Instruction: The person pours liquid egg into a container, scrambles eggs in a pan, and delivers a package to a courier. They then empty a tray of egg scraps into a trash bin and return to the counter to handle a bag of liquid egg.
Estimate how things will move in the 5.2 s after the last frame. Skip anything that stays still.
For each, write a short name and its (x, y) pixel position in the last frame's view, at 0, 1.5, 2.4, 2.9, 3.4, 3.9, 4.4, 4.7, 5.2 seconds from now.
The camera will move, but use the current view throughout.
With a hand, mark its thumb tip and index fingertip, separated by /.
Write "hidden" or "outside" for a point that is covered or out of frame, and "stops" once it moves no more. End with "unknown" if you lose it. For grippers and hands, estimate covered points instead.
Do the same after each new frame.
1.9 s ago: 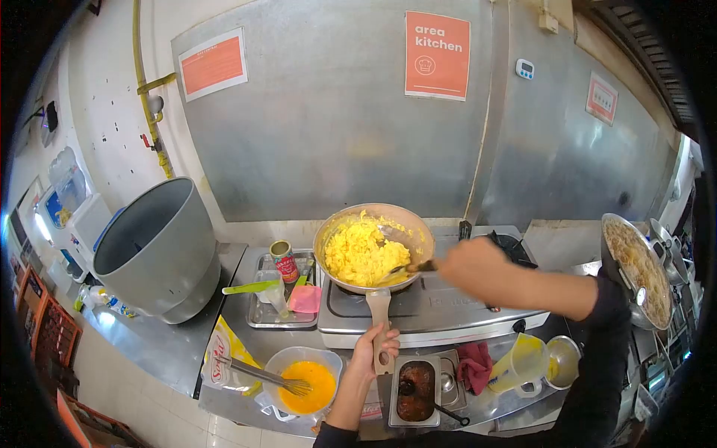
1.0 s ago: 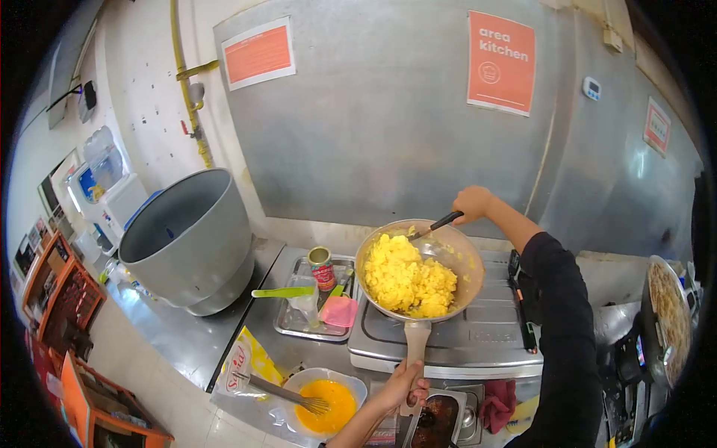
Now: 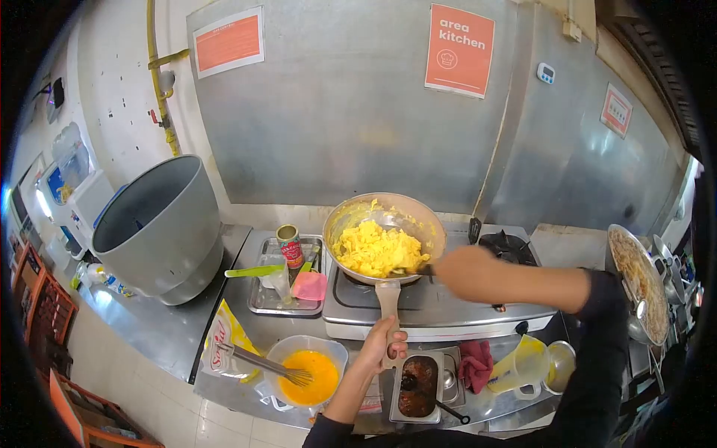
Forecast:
black-handled spatula: (423, 270) (396, 244) (366, 212) (368, 212) (351, 228) (364, 211) (390, 255) (417, 223) (430, 217)
right hand: (452, 276)/(449, 269) (442, 242)/(426, 234) (385, 208)/(392, 209) (385, 228)/(391, 230) (377, 236)/(385, 240) (381, 215)/(386, 219) (416, 264)/(416, 264) (455, 223)/(453, 223) (452, 199)/(459, 201)

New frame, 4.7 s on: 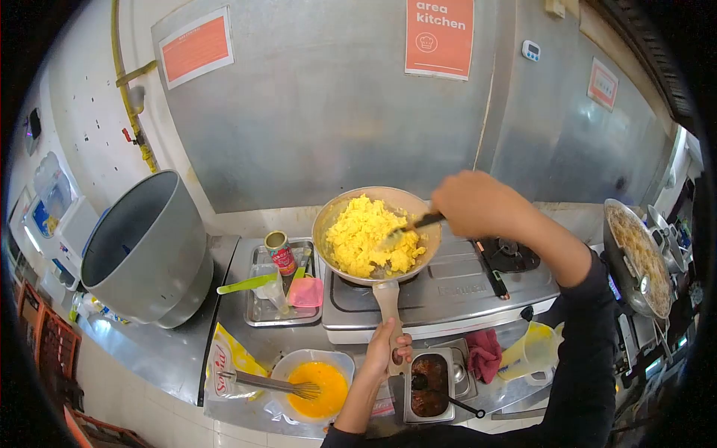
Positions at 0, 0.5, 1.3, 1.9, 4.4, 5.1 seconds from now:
black-handled spatula: (414, 225) (428, 215) (441, 226) (417, 242) stops
beige frying pan with scrambled eggs: (376, 235) (376, 235) (376, 235) (356, 240) stops
left hand: (391, 317)/(401, 324) (392, 318)/(398, 326) (393, 318)/(400, 324) (406, 393)/(415, 394) unknown
right hand: (455, 221)/(453, 220) (449, 192)/(456, 194) (471, 227)/(474, 217) (443, 377)/(443, 371) unknown

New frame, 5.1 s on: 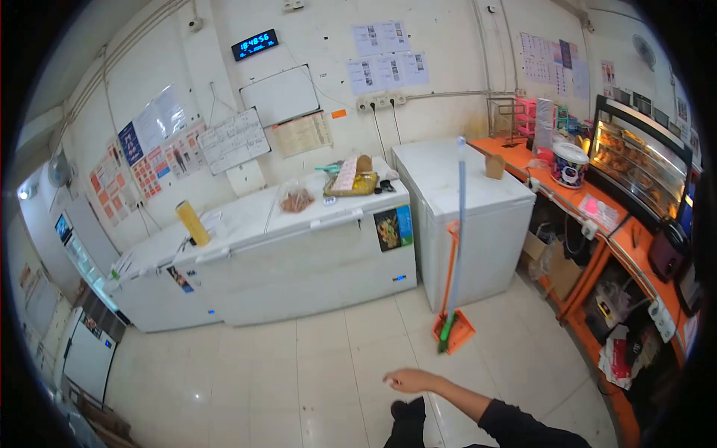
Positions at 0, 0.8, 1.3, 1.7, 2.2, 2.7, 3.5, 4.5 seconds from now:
white paper sheet with red print: (345, 174) (343, 165) (349, 129) (333, 145) (344, 147) hidden hidden hidden
rectangular metal tray: (350, 185) (350, 185) (350, 188) (348, 195) (340, 208) (348, 200) (428, 418) hidden
wire mesh rack: (351, 183) (351, 183) (350, 186) (347, 193) (339, 205) (348, 196) (425, 422) hidden

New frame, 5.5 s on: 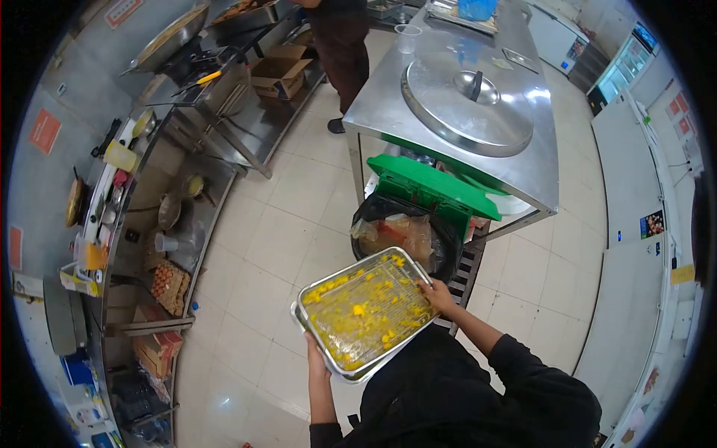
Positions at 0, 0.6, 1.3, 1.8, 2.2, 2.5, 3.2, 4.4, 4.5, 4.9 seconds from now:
rectangular metal tray: (361, 318) (377, 245) (384, 245) (398, 239) (403, 241) (398, 243) (399, 252) (390, 261) stops
wire mesh rack: (365, 309) (430, 237) (410, 215) (414, 217) (419, 212) (417, 222) (424, 210) (429, 204) (425, 200) (407, 224)
left hand: (305, 334)/(319, 323) (365, 233)/(355, 236) (379, 242)/(374, 244) (395, 237)/(380, 241) (400, 239)/(386, 244) (400, 239)/(387, 242) (395, 252)/(378, 254) (386, 261)/(380, 260) (386, 261)/(380, 259) (391, 259)/(389, 259)
right hand: (420, 282)/(418, 283) (467, 251)/(474, 247) (438, 229)/(440, 216) (427, 231)/(423, 218) (432, 226)/(428, 212) (432, 230)/(430, 217) (438, 226)/(436, 210) (452, 222)/(447, 201) (450, 219)/(446, 197) (421, 238)/(419, 223)

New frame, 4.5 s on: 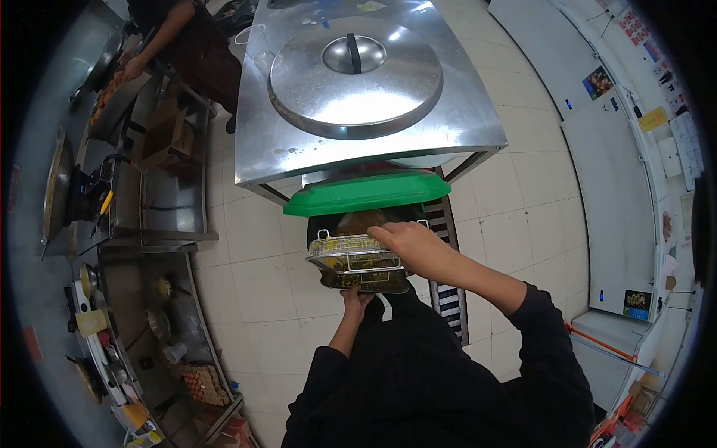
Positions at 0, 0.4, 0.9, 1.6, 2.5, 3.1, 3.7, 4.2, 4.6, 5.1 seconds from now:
wire mesh rack: (358, 248) (357, 254) (357, 253) (358, 244) (372, 242) (369, 258) (368, 241) (367, 244) (354, 252) (356, 244)
right hand: (395, 250)/(379, 233) (378, 259)/(368, 247) (386, 255)/(373, 239) (374, 249)/(369, 239) (395, 245)/(387, 233) (393, 262)/(381, 250) (392, 245)/(379, 231) (388, 249)/(377, 235) (373, 258)/(362, 241) (378, 247)/(369, 232)

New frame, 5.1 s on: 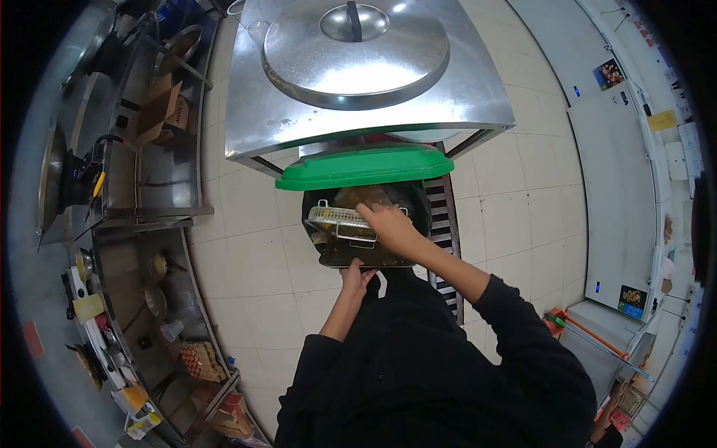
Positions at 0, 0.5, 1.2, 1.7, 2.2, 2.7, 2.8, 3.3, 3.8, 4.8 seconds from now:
wire mesh rack: (351, 221) (348, 230) (364, 209) (359, 213) (359, 218) (368, 211) (368, 212) (358, 210) (343, 228) (360, 213)
right hand: (374, 224)/(365, 208) (368, 237)/(358, 220) (382, 212)/(376, 202) (379, 216)/(371, 206) (379, 219)/(374, 211) (393, 214)/(384, 202) (391, 217)/(383, 206) (382, 218)/(372, 205) (379, 230)/(360, 215) (385, 218)/(377, 207)

